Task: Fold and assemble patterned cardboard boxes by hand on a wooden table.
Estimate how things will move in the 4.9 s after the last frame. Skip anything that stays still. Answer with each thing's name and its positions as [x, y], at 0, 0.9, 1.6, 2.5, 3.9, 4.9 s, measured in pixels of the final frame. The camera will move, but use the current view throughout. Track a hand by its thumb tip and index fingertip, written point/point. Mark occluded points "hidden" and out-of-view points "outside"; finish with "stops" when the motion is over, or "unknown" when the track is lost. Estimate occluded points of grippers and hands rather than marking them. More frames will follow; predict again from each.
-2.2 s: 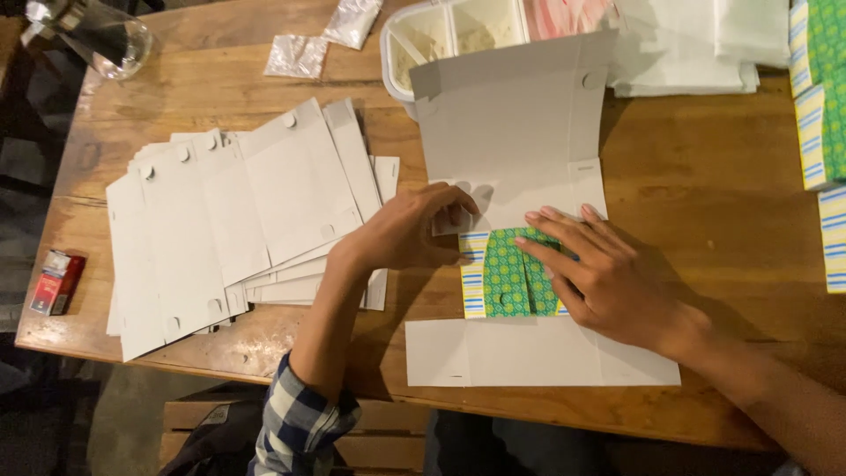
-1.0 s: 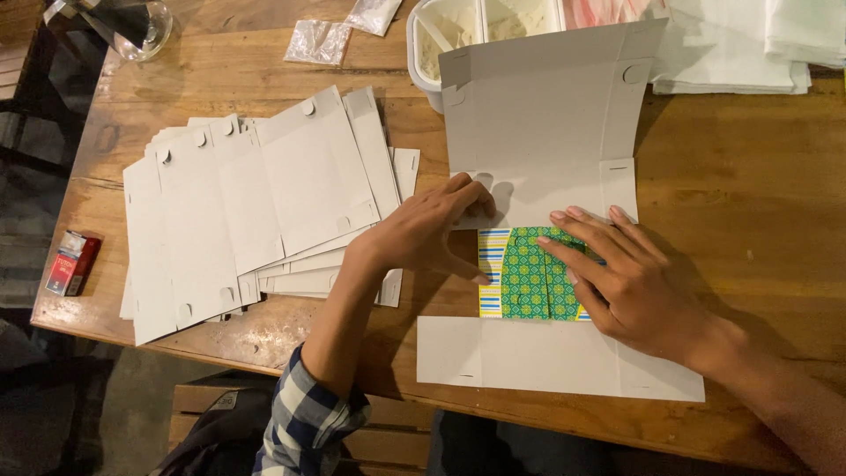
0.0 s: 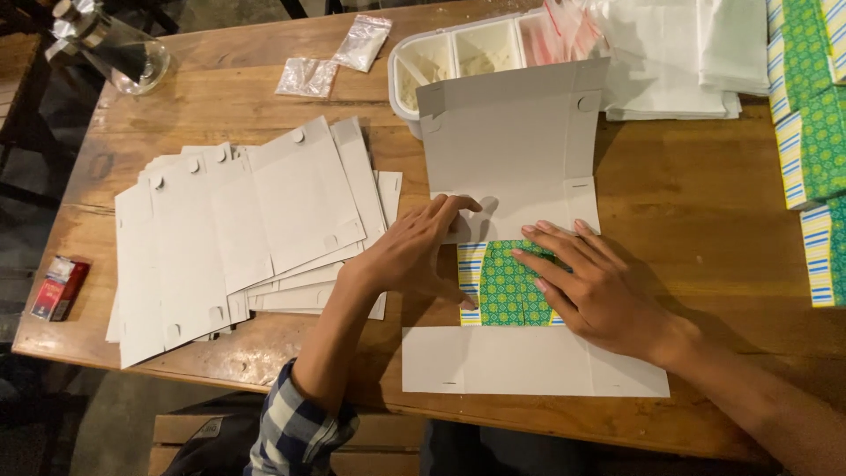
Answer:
green patterned cardboard box blank: [518, 238] [517, 236] [519, 235] [514, 240] [514, 239] [545, 245]
left hand: [472, 308]/[477, 214] [467, 249]/[473, 223] [472, 303]/[486, 197] [462, 255]/[485, 202] [467, 306]/[489, 234] [508, 199]/[550, 221]
right hand: [539, 281]/[514, 254] [541, 279]/[518, 252] [539, 276]/[515, 248] [537, 279]/[512, 253] [546, 269]/[529, 249] [621, 267]/[584, 242]

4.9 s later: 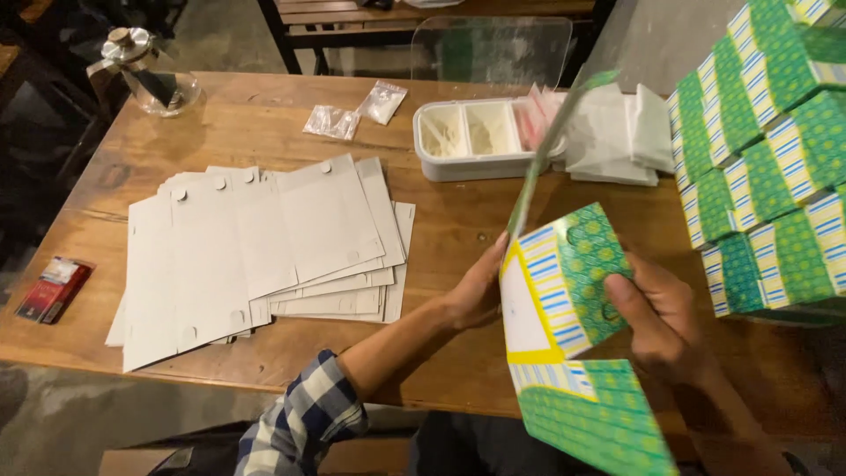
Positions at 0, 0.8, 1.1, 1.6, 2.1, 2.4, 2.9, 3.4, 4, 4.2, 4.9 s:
green patterned cardboard box blank: [545, 271] [510, 264] [502, 271] [503, 251] [508, 241] [512, 239] [507, 244] [486, 247] stops
left hand: [508, 236]/[541, 256] [474, 248]/[461, 232] [455, 206]/[445, 205] [446, 182]/[438, 176] [439, 184]/[416, 154] [518, 262]/[519, 227] [503, 311]/[518, 244] [507, 253]/[494, 240] [511, 267]/[501, 238] stops
right hand: [614, 280]/[582, 265] [596, 278]/[596, 305] [587, 286]/[601, 317] [585, 272]/[601, 308] [589, 265]/[597, 297] [591, 268]/[591, 279] [539, 280]/[535, 282] [518, 268]/[528, 245] [519, 279]/[520, 222] [520, 296]/[524, 205] [517, 310]/[528, 201]

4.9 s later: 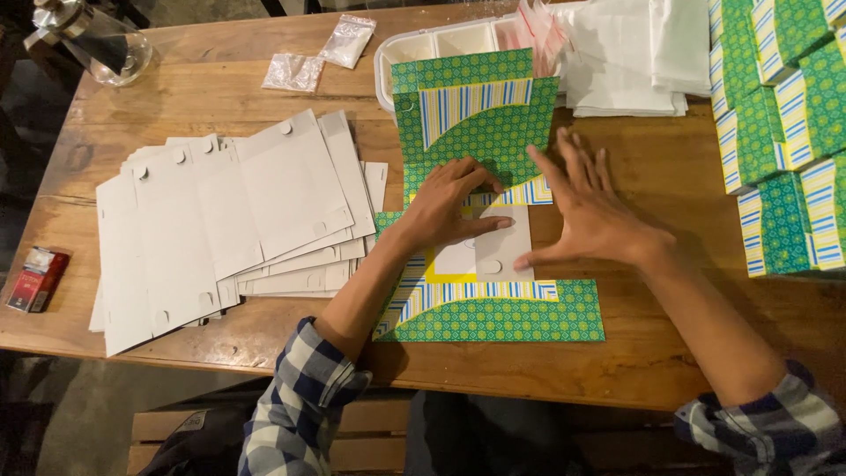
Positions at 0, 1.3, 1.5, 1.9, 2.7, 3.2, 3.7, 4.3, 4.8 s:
green patterned cardboard box blank: [481, 202] [482, 204] [481, 203] [485, 204] [493, 206] [494, 212] stops
left hand: [508, 227]/[496, 190] [511, 228]/[501, 192] [510, 228]/[500, 192] [408, 248]/[403, 208] [459, 232]/[466, 213] [441, 238]/[445, 203] [443, 248]/[450, 201] [452, 296]/[460, 190] [440, 239]/[444, 186]
right hand: [514, 276]/[528, 146] [509, 276]/[532, 155] [513, 236]/[529, 159] [528, 208]/[533, 170] [504, 240]/[495, 229] [487, 269]/[471, 228] stops

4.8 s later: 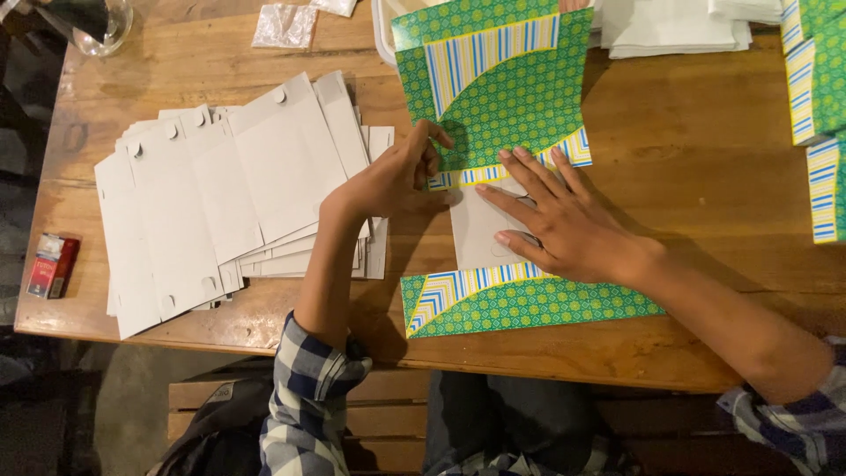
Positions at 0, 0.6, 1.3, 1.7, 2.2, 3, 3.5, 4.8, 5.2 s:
left hand: [445, 206]/[448, 147] [447, 201]/[449, 151] [459, 265]/[471, 152] [451, 199]/[458, 150] [450, 229]/[463, 155] [452, 199]/[469, 159] [446, 214]/[469, 156] [448, 209]/[478, 173] [435, 223]/[453, 186]
right hand: [499, 239]/[482, 192] [500, 238]/[483, 192] [499, 233]/[482, 186] [499, 234]/[483, 190] [498, 233]/[481, 188] [499, 230]/[482, 184] [497, 231]/[481, 187] [541, 194]/[499, 181] [629, 166]/[607, 163]

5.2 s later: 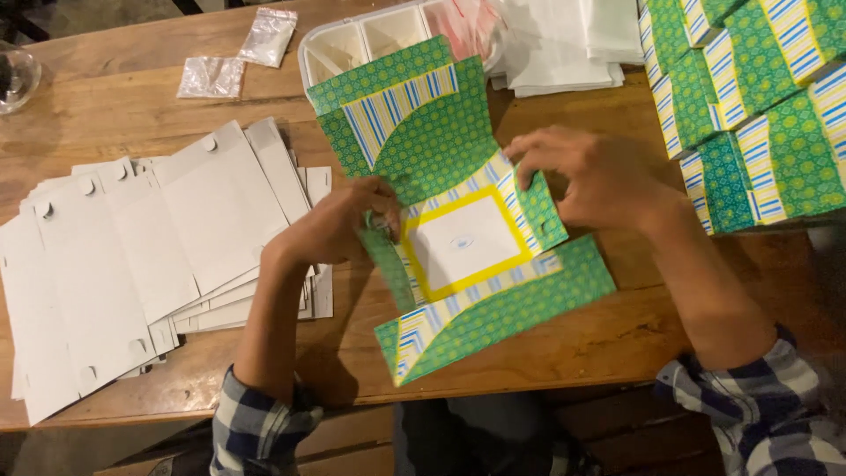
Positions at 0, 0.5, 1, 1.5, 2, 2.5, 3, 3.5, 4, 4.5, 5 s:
green patterned cardboard box blank: [449, 201] [429, 136] [440, 210] [439, 252] [437, 257] [436, 261] [433, 260] [425, 263] [430, 250] [433, 262] [437, 257]
left hand: [389, 261]/[402, 224] [332, 160]/[327, 138] [344, 154]/[366, 158] [382, 194]/[370, 165] [440, 210]/[415, 187] [437, 219]/[418, 193] [442, 213]/[396, 155] [367, 203]/[389, 185] [359, 184]/[374, 172] [494, 276]/[436, 189] [506, 317]/[489, 195]
right hand: [555, 192]/[536, 192] [538, 170]/[538, 148] [558, 143]/[536, 139] [503, 218]/[537, 255] [481, 199]/[530, 232] [474, 230]/[484, 232] [477, 194]/[495, 204] [468, 179]/[465, 195] [491, 176]/[497, 139] [514, 196]/[522, 181] [495, 184]/[517, 198]

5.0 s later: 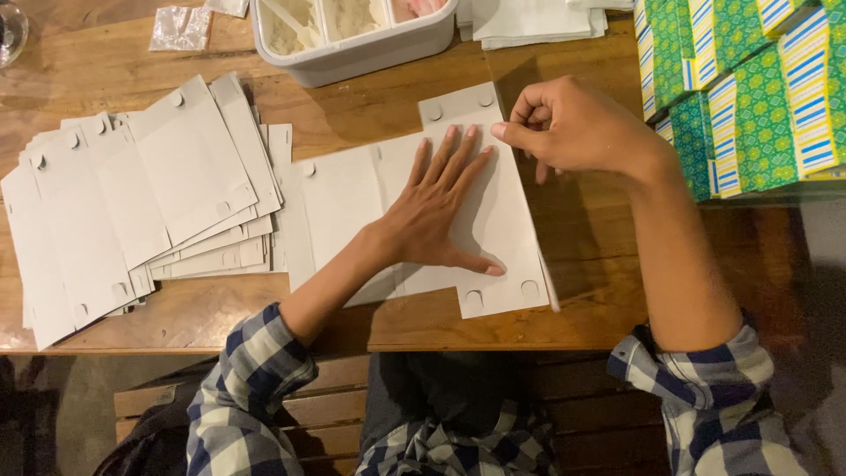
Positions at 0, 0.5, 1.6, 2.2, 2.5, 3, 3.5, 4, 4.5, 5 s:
green patterned cardboard box blank: [430, 212] [410, 211] [426, 204] [425, 206] [423, 205] stops
left hand: [500, 277]/[490, 146] [461, 269]/[462, 121] [480, 238]/[501, 161] [478, 242]/[500, 164] [478, 242]/[500, 163] stops
right hand: [493, 133]/[517, 149] [492, 168]/[496, 169] [514, 161]/[552, 152] [518, 194]/[555, 186] [520, 211]/[552, 202] [518, 249]/[551, 244] [522, 271]/[556, 271] [515, 235]/[552, 224] [510, 190]/[553, 188] [510, 143]/[553, 157]

